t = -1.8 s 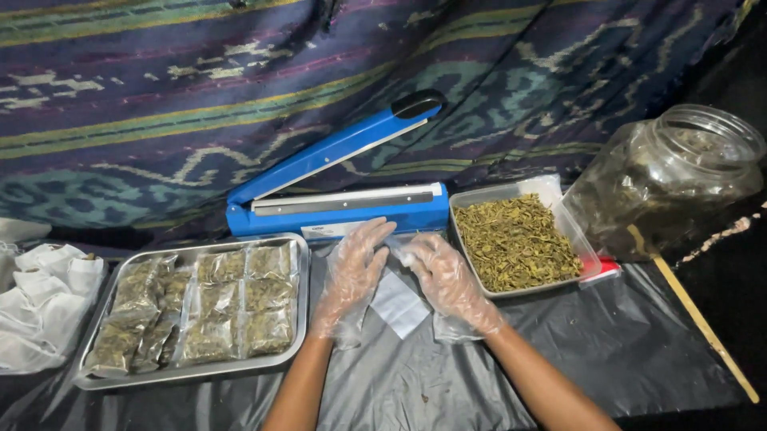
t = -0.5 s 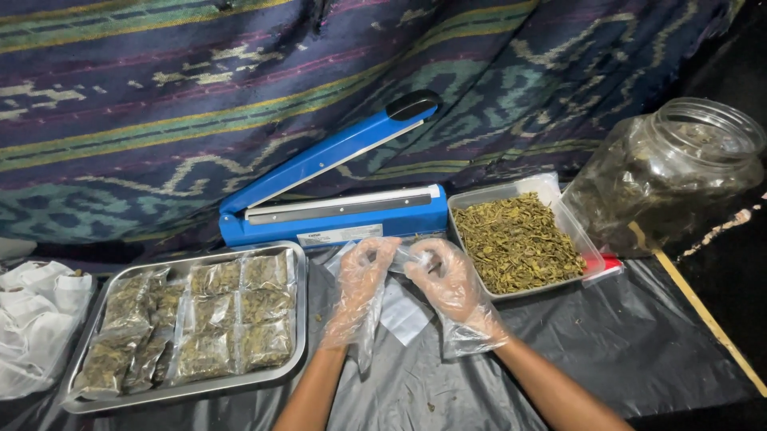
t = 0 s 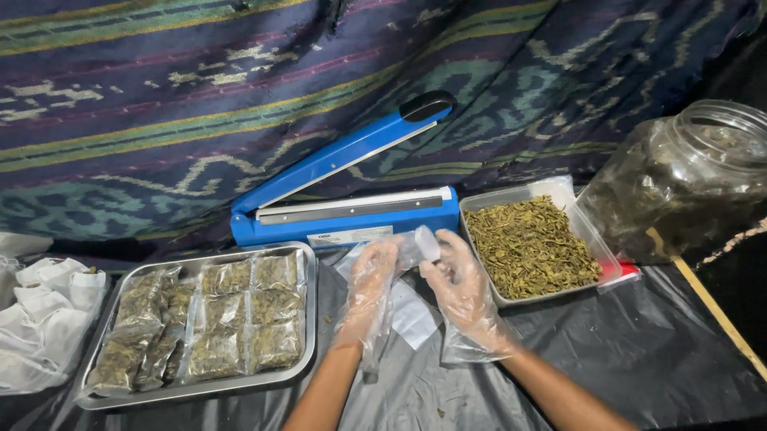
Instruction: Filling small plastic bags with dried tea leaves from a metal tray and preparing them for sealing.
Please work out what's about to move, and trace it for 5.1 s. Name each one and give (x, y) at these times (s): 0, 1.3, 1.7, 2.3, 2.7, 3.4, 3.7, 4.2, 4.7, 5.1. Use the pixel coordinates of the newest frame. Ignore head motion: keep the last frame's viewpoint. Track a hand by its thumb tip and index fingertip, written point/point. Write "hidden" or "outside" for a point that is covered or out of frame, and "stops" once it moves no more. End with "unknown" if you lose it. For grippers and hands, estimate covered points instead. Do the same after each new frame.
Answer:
small clear plastic bag: (416, 247) (427, 267) (426, 281) (429, 304) (438, 308) (444, 299) (450, 311) (442, 314) (441, 320) (438, 320)
left hand: (406, 235)/(401, 237) (425, 268)/(424, 267) (427, 269)/(427, 276) (430, 276)/(432, 286) (439, 302)/(432, 300) (427, 287)/(429, 300) (436, 296)/(444, 301) (435, 296)/(430, 297) (437, 302)/(430, 311) (435, 298)/(433, 300)
right hand: (425, 266)/(435, 242) (427, 275)/(426, 266) (438, 280)/(433, 286) (437, 302)/(449, 307) (437, 296)/(448, 305) (445, 296)/(446, 298) (452, 295)/(446, 306) (444, 304)/(451, 304) (438, 308)/(449, 316) (440, 305)/(453, 316)

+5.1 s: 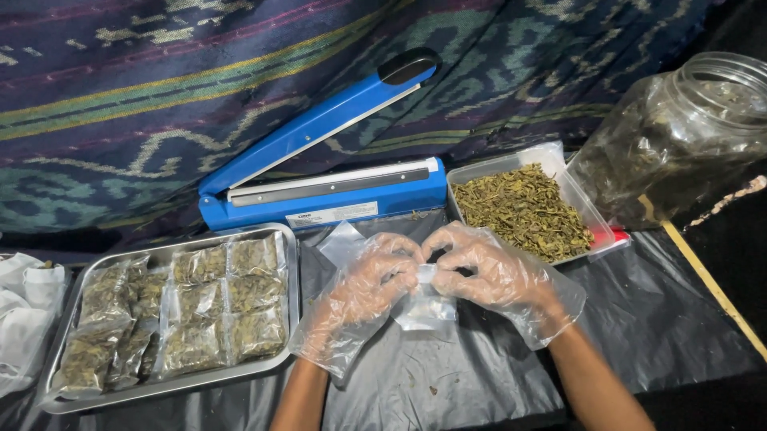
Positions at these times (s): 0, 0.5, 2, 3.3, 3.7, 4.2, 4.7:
small clear plastic bag: (428, 297) (428, 298) (418, 248) (421, 249) (425, 239) (431, 248) (434, 249)
left hand: (424, 274)/(421, 277) (422, 275)/(418, 279) (444, 282)/(407, 215) (439, 250)/(426, 235) (450, 243)/(432, 221) (458, 250)/(438, 232) (461, 248)/(442, 240)
right hand: (429, 281)/(443, 292) (431, 282)/(449, 294) (424, 257)/(424, 250) (509, 229)/(506, 218) (512, 227)/(510, 218) (459, 234)/(460, 228) (447, 233)/(444, 223)

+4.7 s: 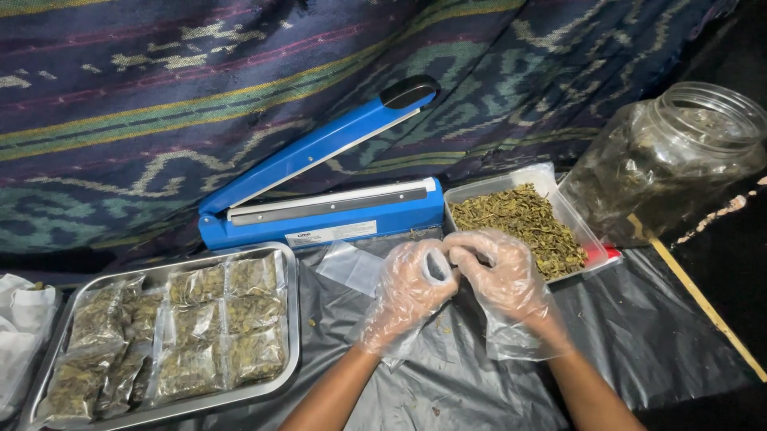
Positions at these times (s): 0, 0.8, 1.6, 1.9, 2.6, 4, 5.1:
left hand: (462, 267)/(444, 259) (456, 267)/(445, 266) (448, 260)/(440, 252) (444, 259)/(436, 252) (451, 258)/(440, 258) (446, 258)/(436, 255) (450, 270)/(439, 261)
right hand: (448, 252)/(446, 242) (437, 265)/(449, 267) (512, 224)/(512, 215) (509, 237)/(497, 223) (503, 225)/(500, 221) (480, 237)/(469, 232) (483, 240)/(485, 242)

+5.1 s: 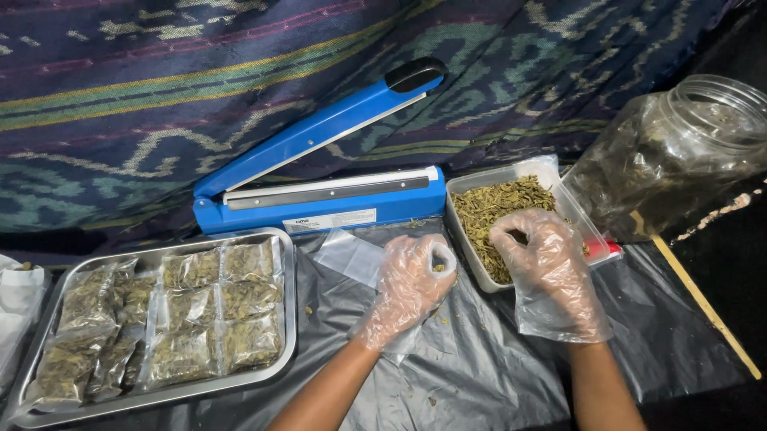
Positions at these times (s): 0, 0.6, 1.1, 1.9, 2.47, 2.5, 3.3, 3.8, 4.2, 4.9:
right hand: (489, 231)/(491, 233) (449, 255)/(449, 253) (488, 231)/(491, 225) (478, 242)/(478, 235) (451, 258)/(452, 250) (455, 254)/(456, 247) (482, 250)/(480, 238) (479, 247)/(479, 243) (452, 254)/(451, 249) (490, 230)/(492, 225)

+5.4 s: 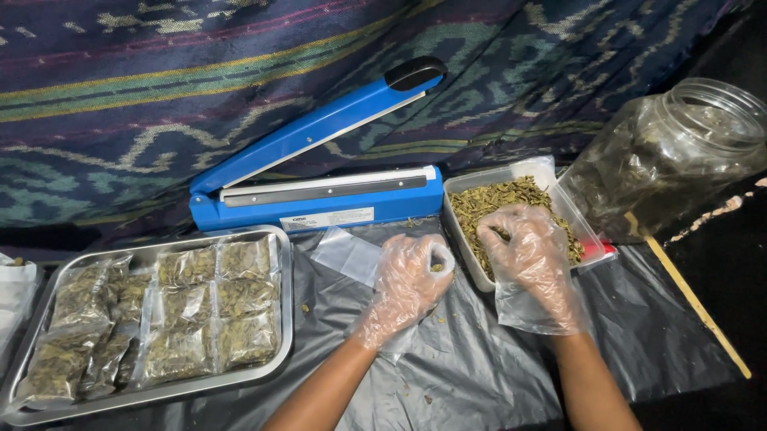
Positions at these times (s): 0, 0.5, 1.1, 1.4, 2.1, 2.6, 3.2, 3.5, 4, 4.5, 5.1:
right hand: (482, 231)/(481, 226) (454, 248)/(457, 239) (476, 235)/(475, 232) (489, 232)/(497, 222) (494, 237)/(502, 226) (504, 226)/(505, 220) (470, 240)/(469, 234) (449, 251)/(447, 247) (479, 241)/(485, 228) (478, 242)/(481, 236) (490, 229)/(489, 225)

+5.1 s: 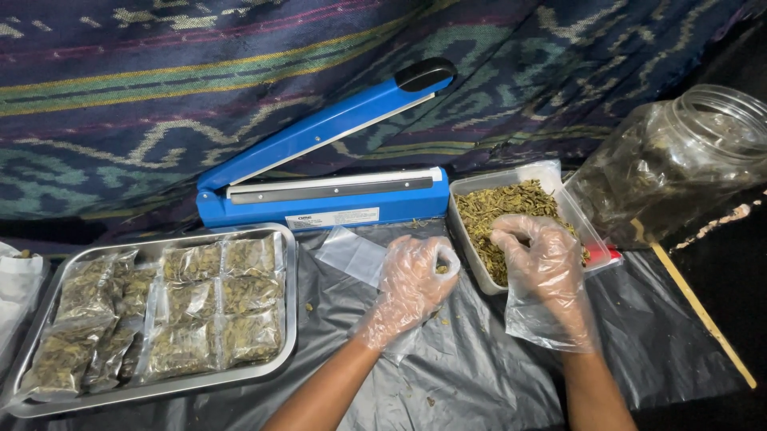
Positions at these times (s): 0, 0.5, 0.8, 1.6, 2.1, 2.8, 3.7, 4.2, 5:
right hand: (496, 231)/(495, 226) (447, 254)/(448, 246) (465, 242)/(460, 232) (485, 241)/(486, 231) (466, 246)/(466, 236) (486, 247)/(486, 235) (478, 244)/(477, 241) (460, 247)/(459, 240) (484, 245)/(480, 236)

